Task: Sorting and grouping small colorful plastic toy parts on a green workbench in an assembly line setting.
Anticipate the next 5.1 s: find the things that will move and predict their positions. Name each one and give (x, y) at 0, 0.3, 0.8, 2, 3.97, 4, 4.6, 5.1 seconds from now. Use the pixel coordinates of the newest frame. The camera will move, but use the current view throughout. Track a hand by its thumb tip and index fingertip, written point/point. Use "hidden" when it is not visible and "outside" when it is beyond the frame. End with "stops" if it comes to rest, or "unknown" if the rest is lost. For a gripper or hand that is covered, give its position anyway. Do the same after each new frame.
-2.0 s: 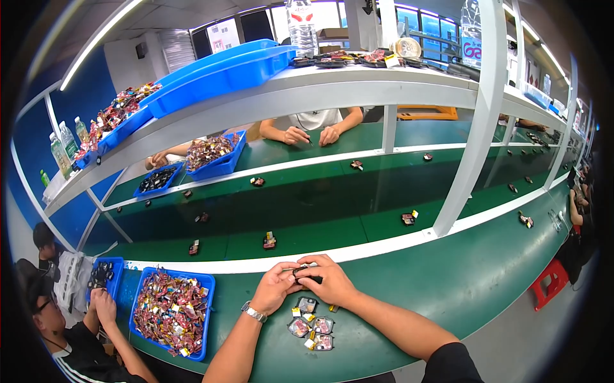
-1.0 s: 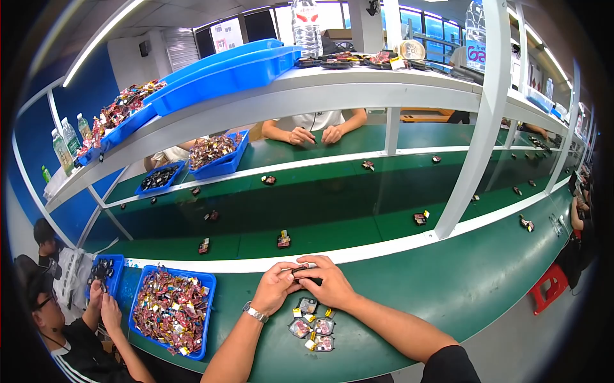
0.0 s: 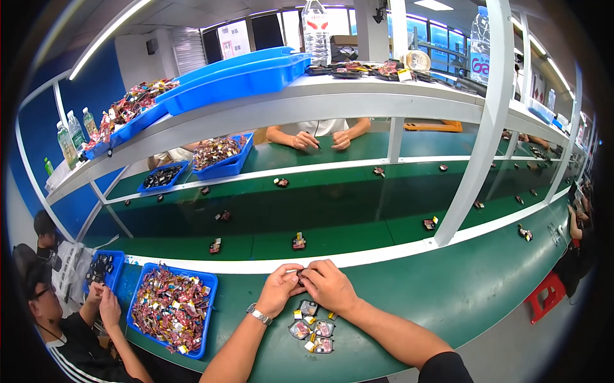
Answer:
black plastic shell with red circuit board and battery: (301, 277) (302, 278) (292, 280) (414, 221) stops
black plastic shell with red circuit board and battery: (298, 242) (298, 242) (298, 242) (301, 284) (308, 277) stops
right hand: (306, 280)/(307, 274) (306, 280)/(308, 276) (303, 284)/(302, 271) (317, 288)/(310, 264) (314, 285)/(311, 280) stops

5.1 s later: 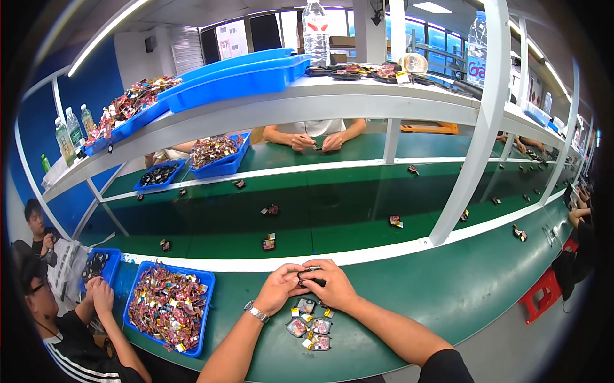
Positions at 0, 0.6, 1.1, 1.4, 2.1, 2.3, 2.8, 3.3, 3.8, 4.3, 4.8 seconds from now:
black plastic shell with red circuit board and battery: (308, 276) (307, 272) (313, 270) (313, 270) (299, 274) (298, 276) (300, 272) (333, 234) (350, 233) stops
black plastic shell with red circuit board and battery: (269, 242) (269, 242) (269, 242) (269, 242) (269, 242) (269, 242) (269, 242) (269, 242) (303, 243) (289, 295) (295, 284)
right hand: (307, 283)/(303, 278) (304, 283)/(301, 276) (303, 285)/(299, 278) (305, 283)/(300, 275) (308, 281)/(305, 275) (308, 281)/(306, 276) (308, 280)/(308, 272) (341, 234)/(343, 226) (320, 244)/(330, 234) (316, 285)/(312, 268) (314, 282)/(310, 274)

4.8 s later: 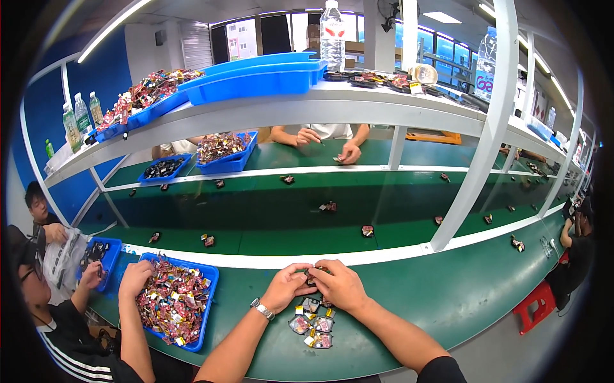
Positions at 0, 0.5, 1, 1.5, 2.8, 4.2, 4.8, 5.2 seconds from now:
black plastic shell with red circuit board and battery: (311, 278) (310, 278) (314, 275) (326, 276) (334, 272) (308, 274) (302, 276) (308, 276)

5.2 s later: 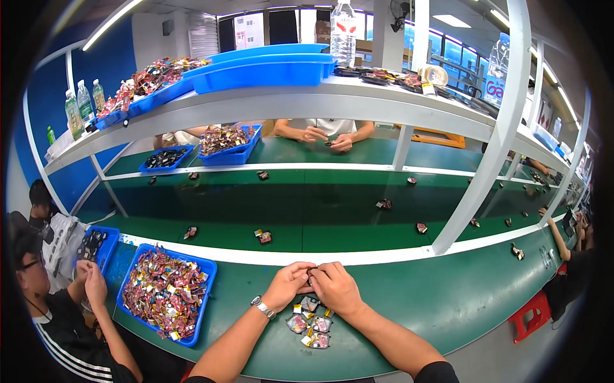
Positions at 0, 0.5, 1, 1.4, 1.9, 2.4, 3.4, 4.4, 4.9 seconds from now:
black plastic shell with red circuit board and battery: (311, 277) (322, 273) (333, 243) (351, 228) stops
black plastic shell with red circuit board and battery: (385, 204) (385, 204) (385, 204) (385, 204) (379, 193) (308, 289) (309, 277) (316, 275) (317, 274)
left hand: (306, 275)/(314, 267) (306, 273)/(312, 264) (300, 266)/(302, 252) (305, 271)/(310, 258) (306, 271)/(312, 260) (305, 272)/(318, 273) (305, 275)/(310, 267) stops
right hand: (315, 279)/(315, 273) (314, 276)/(314, 270) (326, 244)/(327, 235) (394, 211)/(401, 196) (397, 213)/(403, 195) (321, 296)/(307, 261) (313, 289)/(313, 284) (312, 282)/(310, 278) (311, 284)/(307, 277)

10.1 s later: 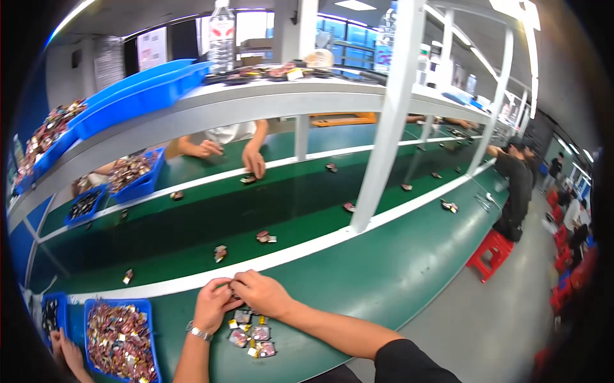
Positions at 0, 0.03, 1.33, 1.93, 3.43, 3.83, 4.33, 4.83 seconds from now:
black plastic shell with red circuit board and battery: (232, 287) (233, 287) (246, 286) (245, 287) (244, 288) stops

